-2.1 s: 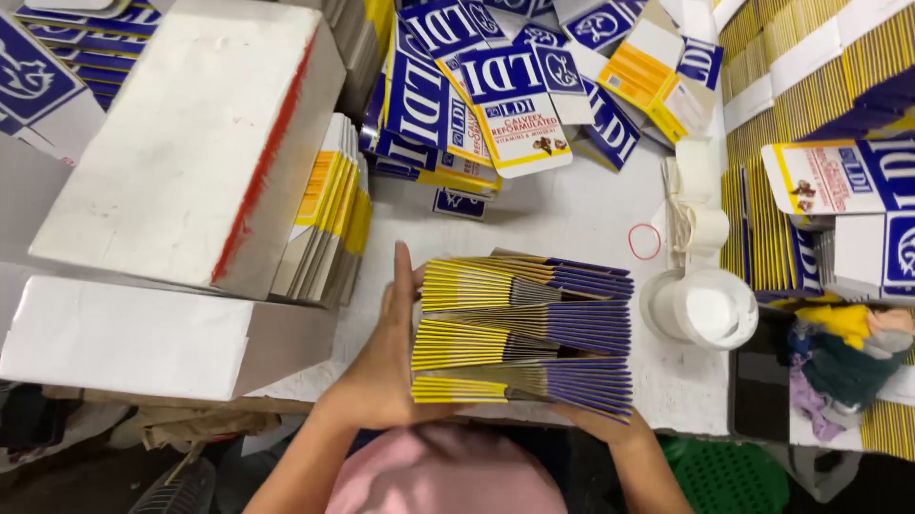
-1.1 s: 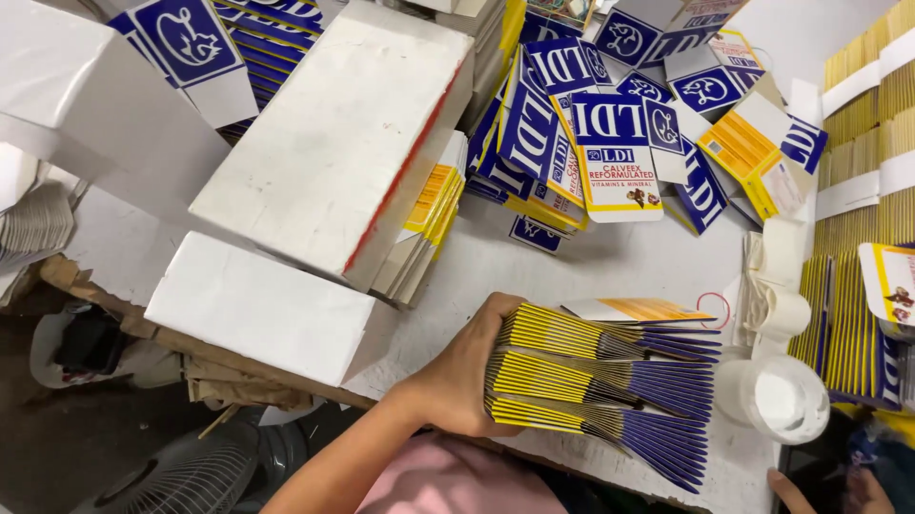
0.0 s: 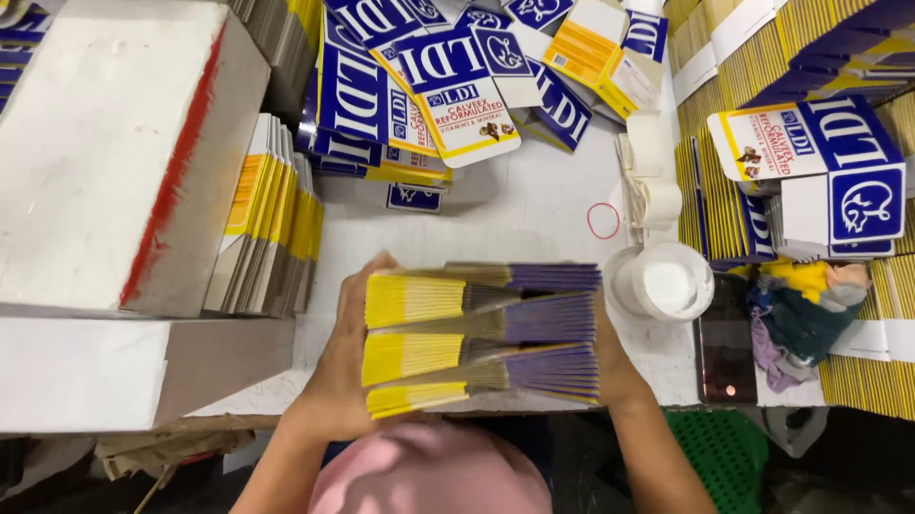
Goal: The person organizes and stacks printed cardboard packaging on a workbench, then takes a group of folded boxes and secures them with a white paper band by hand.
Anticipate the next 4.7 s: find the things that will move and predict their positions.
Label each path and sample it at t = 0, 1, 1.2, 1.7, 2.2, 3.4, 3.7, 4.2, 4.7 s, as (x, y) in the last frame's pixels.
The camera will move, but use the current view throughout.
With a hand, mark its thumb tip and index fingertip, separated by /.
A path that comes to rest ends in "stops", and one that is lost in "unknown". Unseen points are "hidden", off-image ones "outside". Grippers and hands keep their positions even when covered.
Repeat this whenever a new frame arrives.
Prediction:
stack of folded blue and yellow cartons: (482, 340) (500, 301) (485, 303) (484, 346) (478, 324) (474, 337) (476, 324) (497, 347) (488, 331)
left hand: (444, 394)/(418, 288) (443, 387)/(351, 215) (422, 369)/(405, 221) (411, 397)/(363, 271) (445, 384)/(396, 286) (423, 420)/(345, 272) (428, 392)/(346, 274) (444, 395)/(365, 280) (426, 374)/(372, 255)
right hand: (556, 322)/(540, 292) (514, 343)/(519, 278) (511, 338)/(517, 267) (525, 366)/(516, 267) (504, 374)/(476, 231) (493, 367)/(506, 310) (470, 368)/(488, 308) (497, 378)/(502, 338) (505, 356)/(506, 310)

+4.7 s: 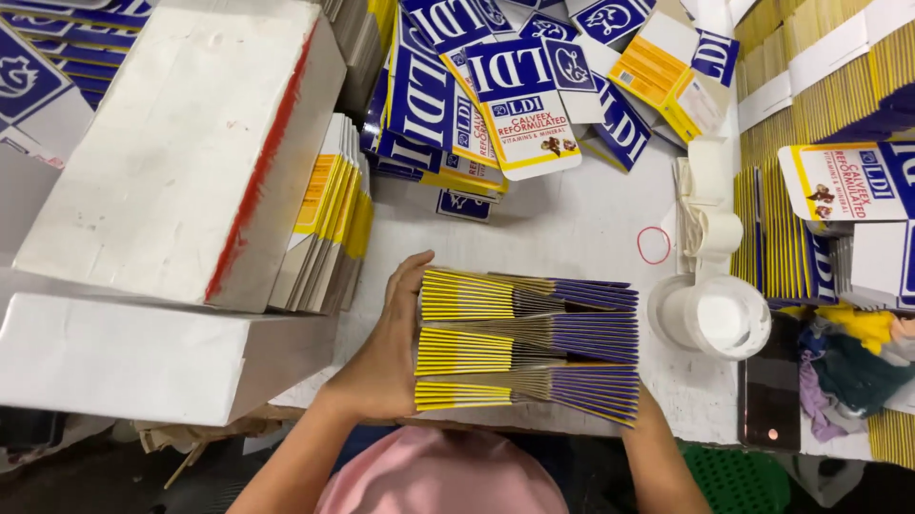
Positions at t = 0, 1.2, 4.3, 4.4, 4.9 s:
stack of folded blue and yellow cartons: (528, 347) (474, 347) (459, 351) (458, 348) (459, 356)
white paper band: hidden hidden hidden (821, 249) (612, 90)
left hand: (469, 387)/(426, 262) (435, 318)/(423, 303) (415, 324)/(426, 306) (414, 321)/(423, 303) (416, 326)/(418, 299)
right hand: (536, 371)/(542, 324) (693, 98)/(715, 96) outside (755, 11)/outside (648, 37)/(643, 3)

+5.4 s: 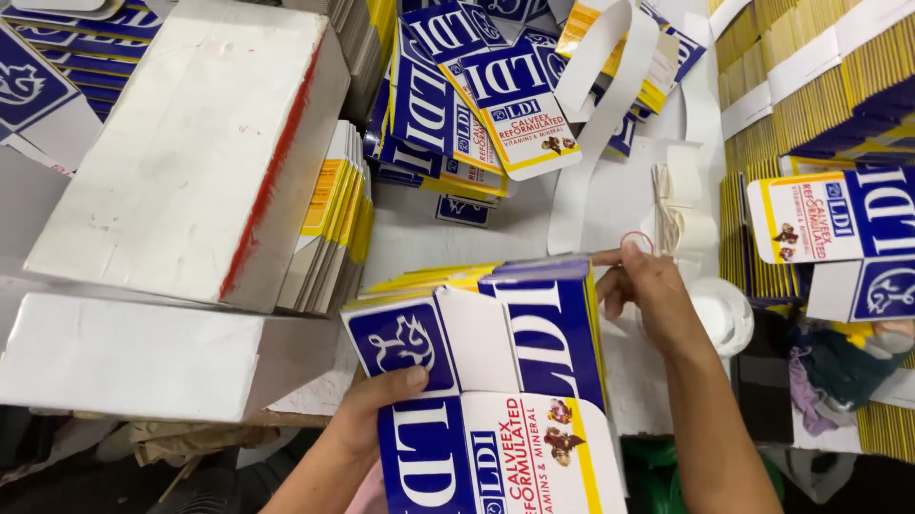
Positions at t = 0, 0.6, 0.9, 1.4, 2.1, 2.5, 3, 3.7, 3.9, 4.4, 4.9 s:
stack of folded blue and yellow cartons: (486, 400) (517, 257) (544, 344) (555, 346) (545, 370) (538, 345) (560, 358) (562, 373) stops
white paper band: (589, 157) (503, 466) (549, 246) stops
left hand: (414, 374)/(435, 343) (411, 260)/(444, 225) (480, 316)/(495, 270) (503, 407)/(484, 273) (469, 432)/(491, 318) (466, 403)/(471, 302) (474, 391)/(455, 287) (475, 396)/(437, 302) (501, 412)/(437, 301) (480, 403)/(470, 303) (478, 386)/(467, 299)
right hand: (629, 248)/(594, 263) (502, 428)/(505, 384) (791, 399)/(662, 298) (554, 403)/(558, 357) (569, 406)/(593, 328) (579, 412)/(580, 287) (616, 442)/(708, 307) (602, 444)/(673, 324) (596, 441)/(672, 324) (582, 434)/(667, 326) (674, 406)/(681, 317)

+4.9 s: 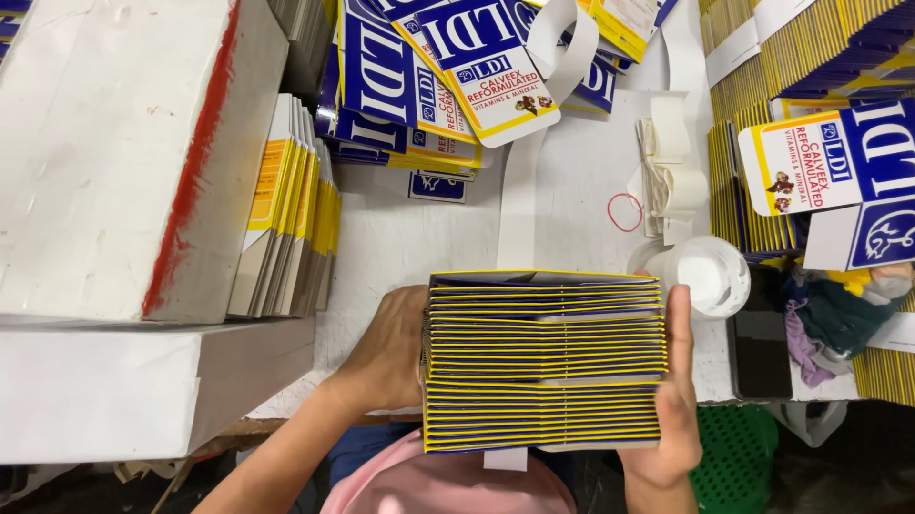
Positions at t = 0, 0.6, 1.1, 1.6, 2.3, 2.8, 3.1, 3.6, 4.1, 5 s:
stack of folded blue and yellow cartons: (545, 361) (548, 363) (550, 371) (544, 367) (561, 310) (526, 267) (527, 266) (535, 263) (535, 275) (533, 278)
white paper band: (519, 221) (519, 221) (519, 221) (519, 221) (519, 221) (519, 221) (519, 221) (519, 221) (519, 221) (570, 504)
left hand: (465, 376)/(447, 287) (464, 372)/(448, 293) (458, 379)/(442, 295) (462, 382)/(448, 298) (472, 408)/(452, 290) (462, 338)/(411, 256) (470, 341)/(405, 247) (467, 338)/(554, 265) (477, 329)/(547, 289) (484, 332)/(546, 294)
right hand: (668, 387)/(672, 290) (666, 508)/(687, 289) (604, 463)/(647, 300) (595, 438)/(641, 296) (638, 288)/(615, 213) (574, 221)/(583, 200) (574, 222)/(582, 204) (579, 219)/(586, 207) (578, 269)/(587, 234) (580, 435)/(571, 419)

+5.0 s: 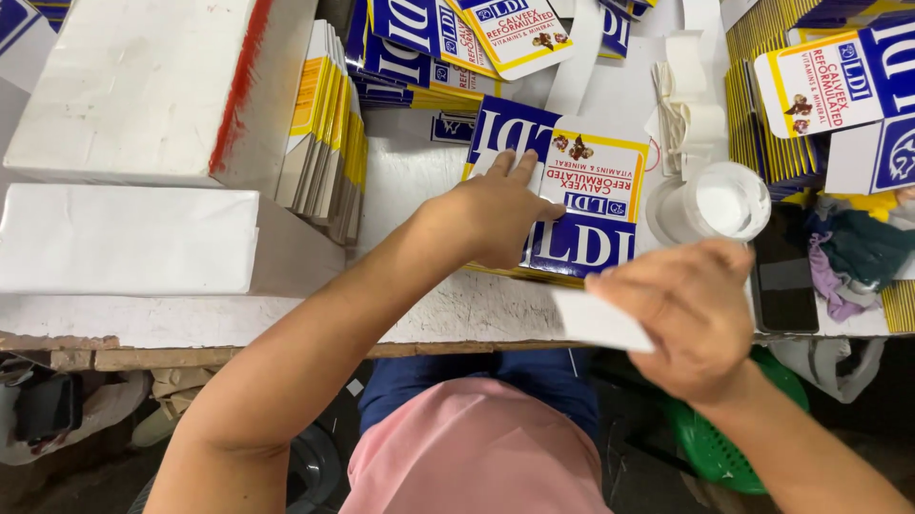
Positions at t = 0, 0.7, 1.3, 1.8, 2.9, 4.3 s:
stack of folded blue and yellow cartons: (552, 193) (549, 193) (542, 180) (540, 173) (543, 176) (561, 196)
white paper band: (600, 320) (561, 191) (568, 186) (566, 181) (566, 188) (570, 180)
left hand: (506, 246)/(565, 211) (533, 239)/(525, 150) (568, 238)/(534, 148) (567, 221)/(535, 146) (560, 181)/(554, 162) (581, 116)/(565, 107)
right hand: (605, 303)/(596, 283) (574, 143)/(585, 117) (587, 134)/(602, 112) (581, 120)/(594, 113) (578, 123)/(581, 106) (602, 73)/(606, 69)

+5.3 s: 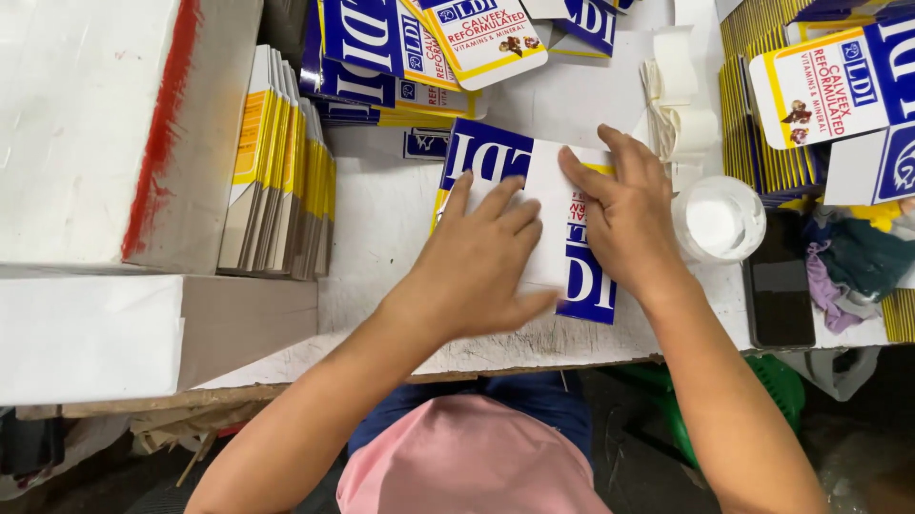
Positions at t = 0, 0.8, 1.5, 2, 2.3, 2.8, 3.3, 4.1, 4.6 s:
white paper band: (550, 214) (541, 225) stops
bundle of curled white tape strips: (681, 111) (667, 101) (642, 84) (643, 78) (643, 81) (636, 64) (639, 66) (643, 81) (644, 79)
left hand: (535, 294)/(532, 233) (529, 325)/(539, 254) (537, 326)/(539, 261) stops
right hand: (594, 196)/(559, 158) (652, 126)/(711, 63) (646, 127)/(690, 79) (638, 113)/(671, 82) (632, 125)/(661, 105) (646, 103)/(637, 84) (635, 116)/(640, 87) (637, 154)/(638, 115) (638, 143)/(637, 109)

